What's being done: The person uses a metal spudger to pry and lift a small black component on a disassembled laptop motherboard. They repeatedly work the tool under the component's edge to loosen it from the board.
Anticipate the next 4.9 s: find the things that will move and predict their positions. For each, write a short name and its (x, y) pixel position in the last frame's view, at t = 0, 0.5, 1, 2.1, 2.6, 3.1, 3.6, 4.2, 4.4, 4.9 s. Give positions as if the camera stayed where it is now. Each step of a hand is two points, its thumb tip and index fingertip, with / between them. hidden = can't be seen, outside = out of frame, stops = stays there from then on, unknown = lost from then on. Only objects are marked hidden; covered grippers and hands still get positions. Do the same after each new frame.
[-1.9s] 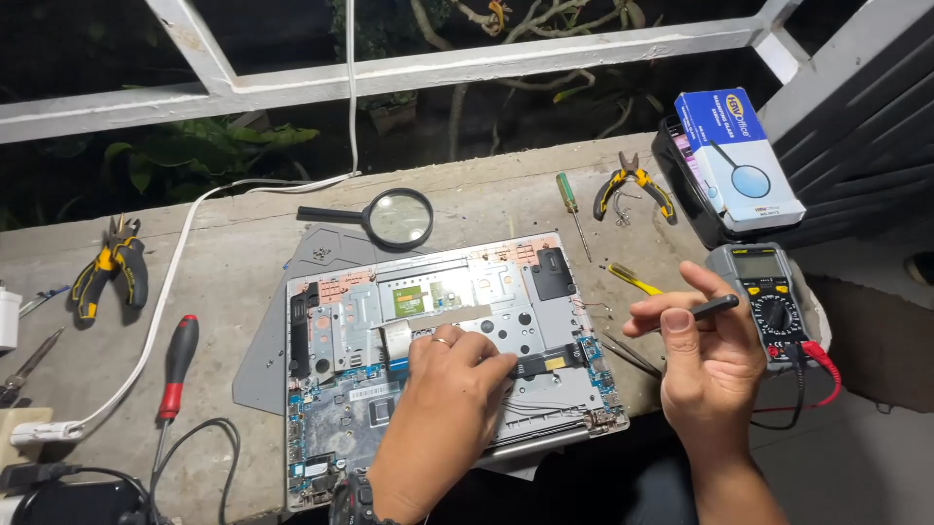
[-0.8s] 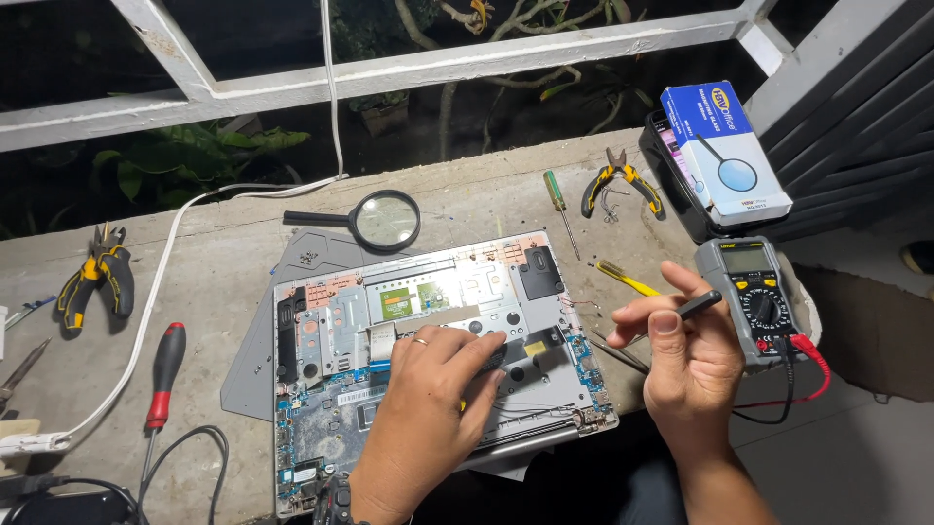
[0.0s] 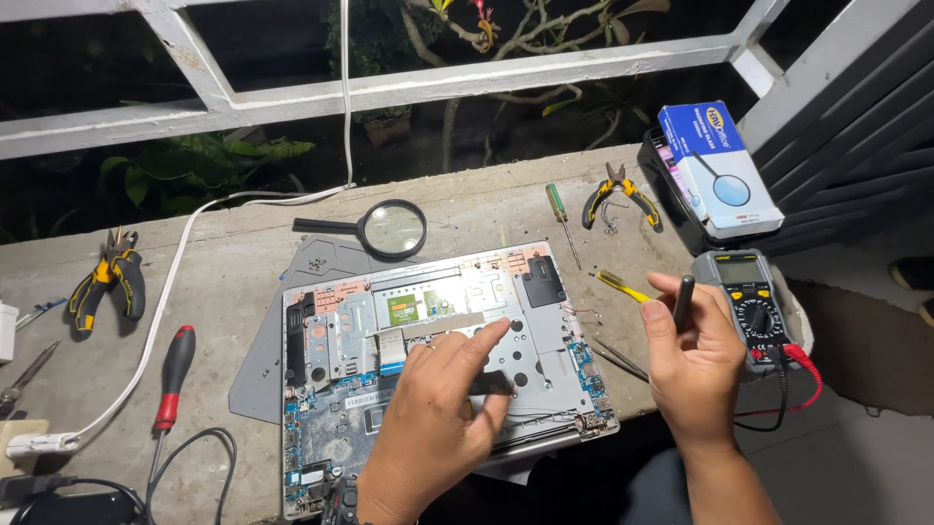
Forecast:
slim black precision screwdriver: (683, 309) (603, 236) (546, 227) (617, 313) (617, 315) (647, 279) (548, 255) (614, 301) (621, 300) (614, 286)
black ribbon cable with yellow label: (490, 382) (484, 375) (456, 355) (475, 355) (546, 360) (547, 362) (549, 364) (543, 361) (535, 359) (523, 347)
left hand: (493, 396)/(506, 323) (491, 390)/(503, 324) (480, 354)/(470, 299) (479, 367)/(485, 321) (534, 375)/(537, 308) (530, 375)/(534, 307) (536, 370)/(531, 303) (525, 378)/(537, 311) (517, 375)/(530, 309) (532, 337)/(539, 286)
right hand: (653, 304)/(653, 283) (598, 248)/(582, 235) (550, 235)/(547, 227) (630, 328)/(636, 321) (625, 329)/(632, 322) (640, 288)/(641, 295) (544, 266)/(541, 265) (620, 310)/(624, 312) (633, 309)/(628, 309) (622, 300)/(612, 283)

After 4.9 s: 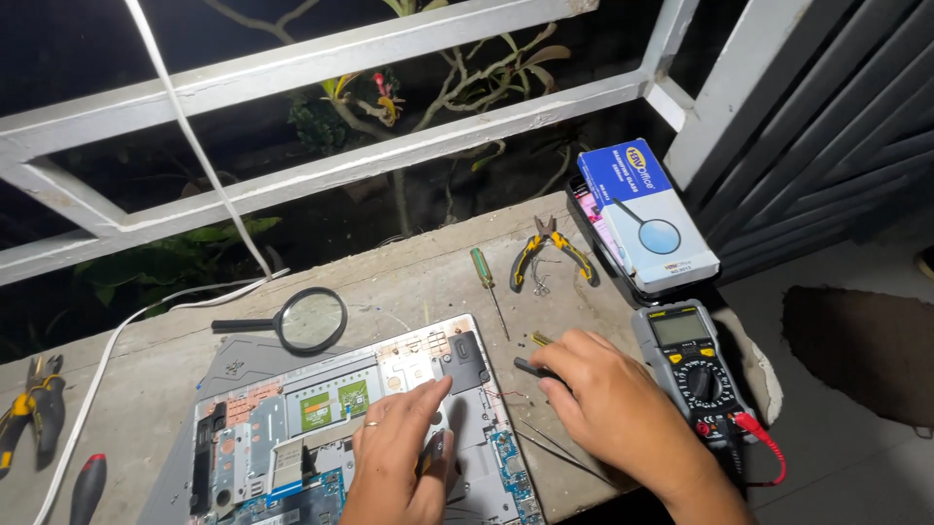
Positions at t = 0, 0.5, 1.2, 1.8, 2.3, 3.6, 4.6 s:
slim black precision screwdriver: (534, 369) hidden hidden hidden hidden hidden (508, 368)
black ribbon cable with yellow label: (432, 455) (424, 451) (451, 459) (451, 433) (468, 454) (460, 481) (467, 474)
thin speaker wire with white connector: (514, 395) (492, 383) (486, 376) (486, 383) (480, 393) (483, 402) (501, 410)
left hand: (444, 440)/(449, 381) (438, 444)/(447, 385) (435, 482)/(460, 393) (454, 425)/(465, 402) (455, 472)/(477, 435) (434, 490)/(451, 437) (445, 492)/(467, 421)
right hand: (543, 385)/(533, 365) (499, 382)/(497, 385) (492, 376)/(487, 375) (490, 378)/(490, 385) (482, 388)/(482, 388) (484, 401)/(490, 403) (625, 289)/(624, 269)

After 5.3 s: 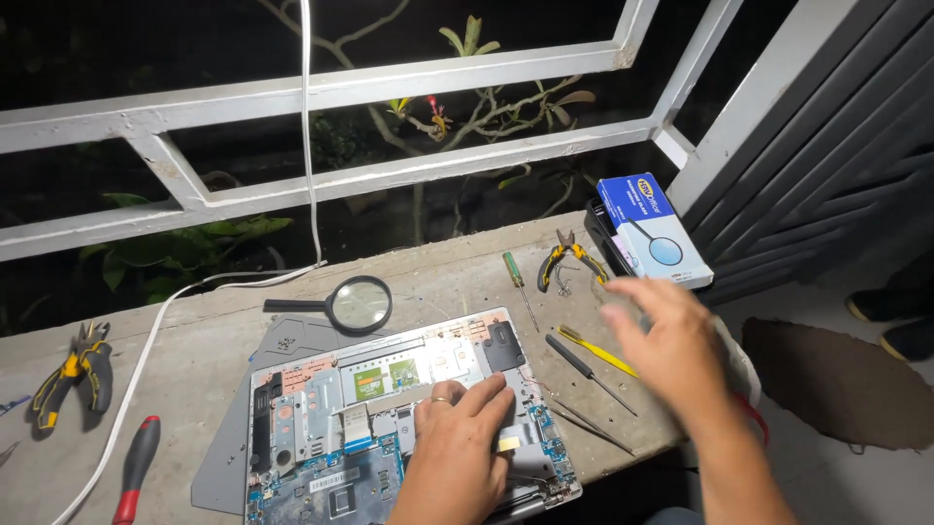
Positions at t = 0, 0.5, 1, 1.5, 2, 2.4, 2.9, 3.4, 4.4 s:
thin speaker wire with white connector: (541, 385) (532, 381) (523, 380) (527, 384) (526, 385) (526, 384) (529, 384) (530, 385) (535, 373)
left hand: (491, 454)/(512, 393) (503, 455)/(511, 401) (501, 450)/(508, 403) (508, 448)/(508, 408) (507, 448)/(507, 409) (507, 447)/(506, 409) (508, 447)/(508, 409) (509, 447)/(510, 407) (524, 374)/(510, 374)
right hand: (609, 313)/(608, 289) (539, 388)/(527, 376) (528, 378)/(523, 374) (536, 394)/(529, 386) (537, 403)/(527, 392) (537, 406)/(527, 397) (544, 413)/(528, 400) (543, 401)/(539, 395) (544, 396)/(536, 367)

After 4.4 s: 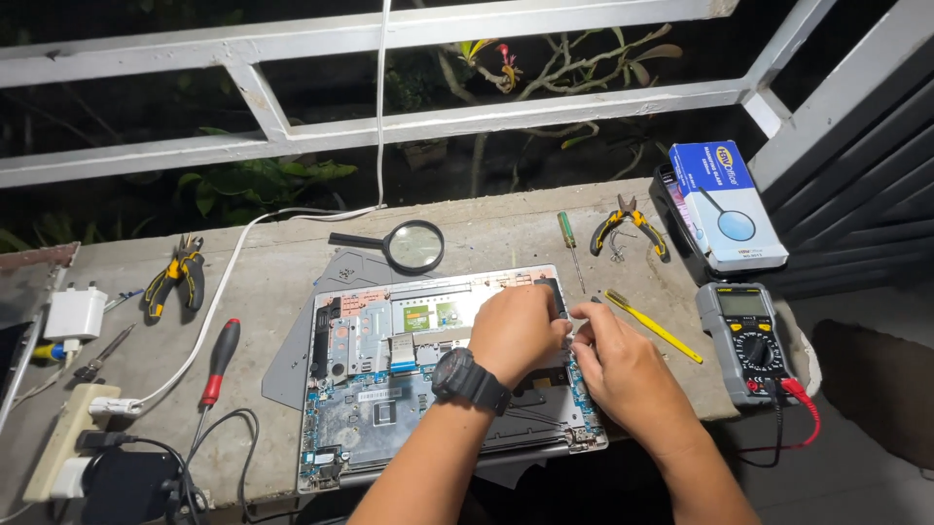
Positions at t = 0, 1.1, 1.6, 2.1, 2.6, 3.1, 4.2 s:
black ribbon cable with yellow label: (537, 379) (537, 379) (537, 379) (537, 379) (537, 379) (534, 376) (455, 390)
left hand: (561, 326)/(548, 325) (554, 328)/(548, 330) (556, 327)/(551, 322) (553, 326)/(551, 326) (496, 346)/(509, 329) (493, 377)/(495, 368) (556, 359)/(557, 340)
right hand: (578, 349)/(574, 321) (578, 346)/(571, 343) (584, 342)/(573, 320) (574, 336)/(573, 314) (570, 343)/(559, 334) (580, 364)/(566, 336) (630, 286)/(617, 277)

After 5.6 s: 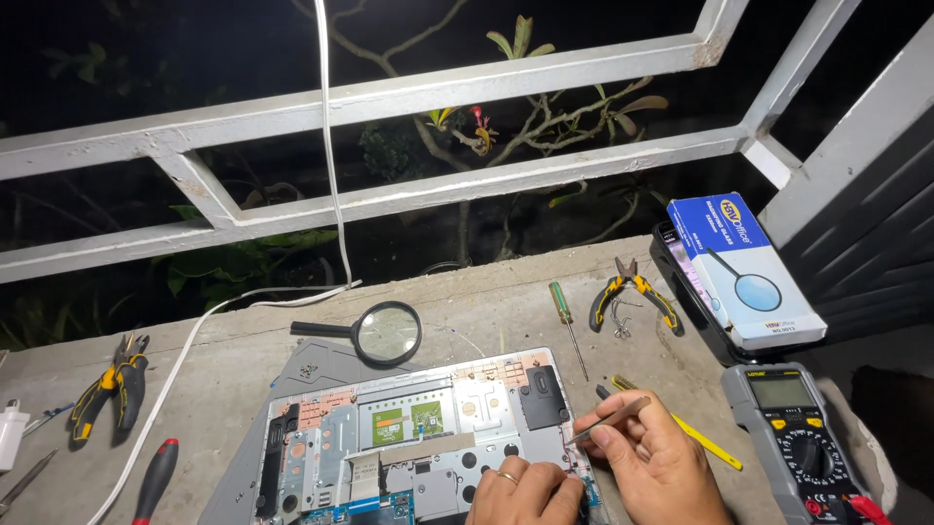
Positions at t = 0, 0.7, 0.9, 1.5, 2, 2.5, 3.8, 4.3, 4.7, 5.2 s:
metal tweezers: (610, 420) (609, 420) (610, 420) (588, 443) (611, 429) (613, 431) (616, 430) (642, 459) (613, 472) (620, 472)
left hand: (570, 484)/(574, 480) (572, 482)/(575, 480) (572, 479)/(574, 478) (565, 478)/(577, 471) (572, 490)/(583, 484) (567, 490)/(574, 489) (581, 505)/(578, 504) (532, 498)/(531, 476) (523, 491)/(526, 480) (524, 497)/(528, 483)
right hand: (600, 430)/(601, 415) (599, 431)/(595, 420) (599, 432)/(598, 417) (587, 453)/(576, 441) (603, 440)/(598, 430) (601, 444)/(595, 433) (608, 443)/(604, 432) (614, 465)/(609, 468) (597, 483)/(587, 462) (601, 482)/(595, 472)

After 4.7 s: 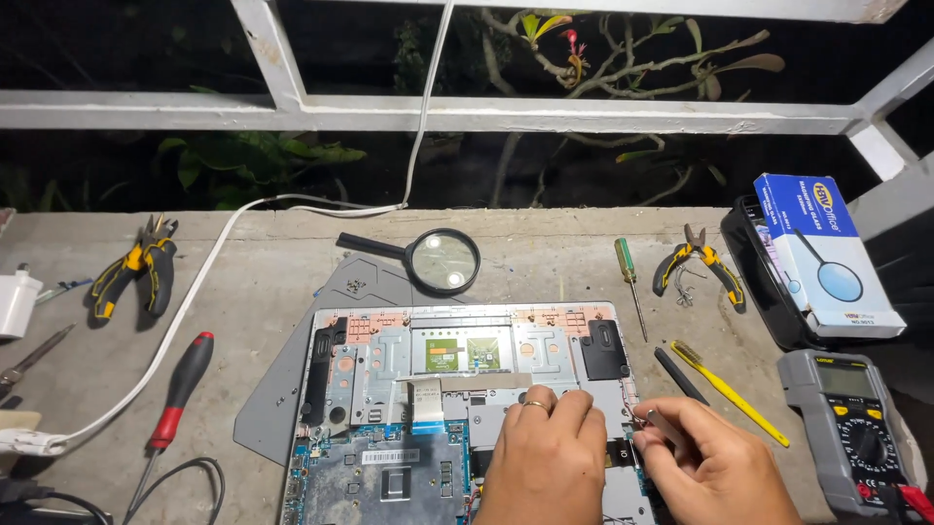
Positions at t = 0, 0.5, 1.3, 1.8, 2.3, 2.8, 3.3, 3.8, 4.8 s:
metal tweezers: (665, 430) (676, 431) (674, 430) (668, 420) (666, 421) (657, 421) (663, 423) (653, 404) (666, 415)
left hand: (583, 435)/(587, 425) (580, 441)/(584, 429) (603, 435)/(625, 399) (608, 443)/(620, 417) (603, 393)/(601, 399) (613, 405)/(606, 397) (627, 411)/(605, 381) (626, 406)/(603, 377) (628, 408)/(596, 376)
right hand: (647, 439)/(638, 417) (654, 438)/(647, 428) (659, 434)/(648, 417) (652, 424)/(647, 416) (652, 429)/(640, 411) (649, 435)/(633, 420) (652, 434)/(637, 416) (642, 416)/(636, 414) (651, 421)/(645, 416)

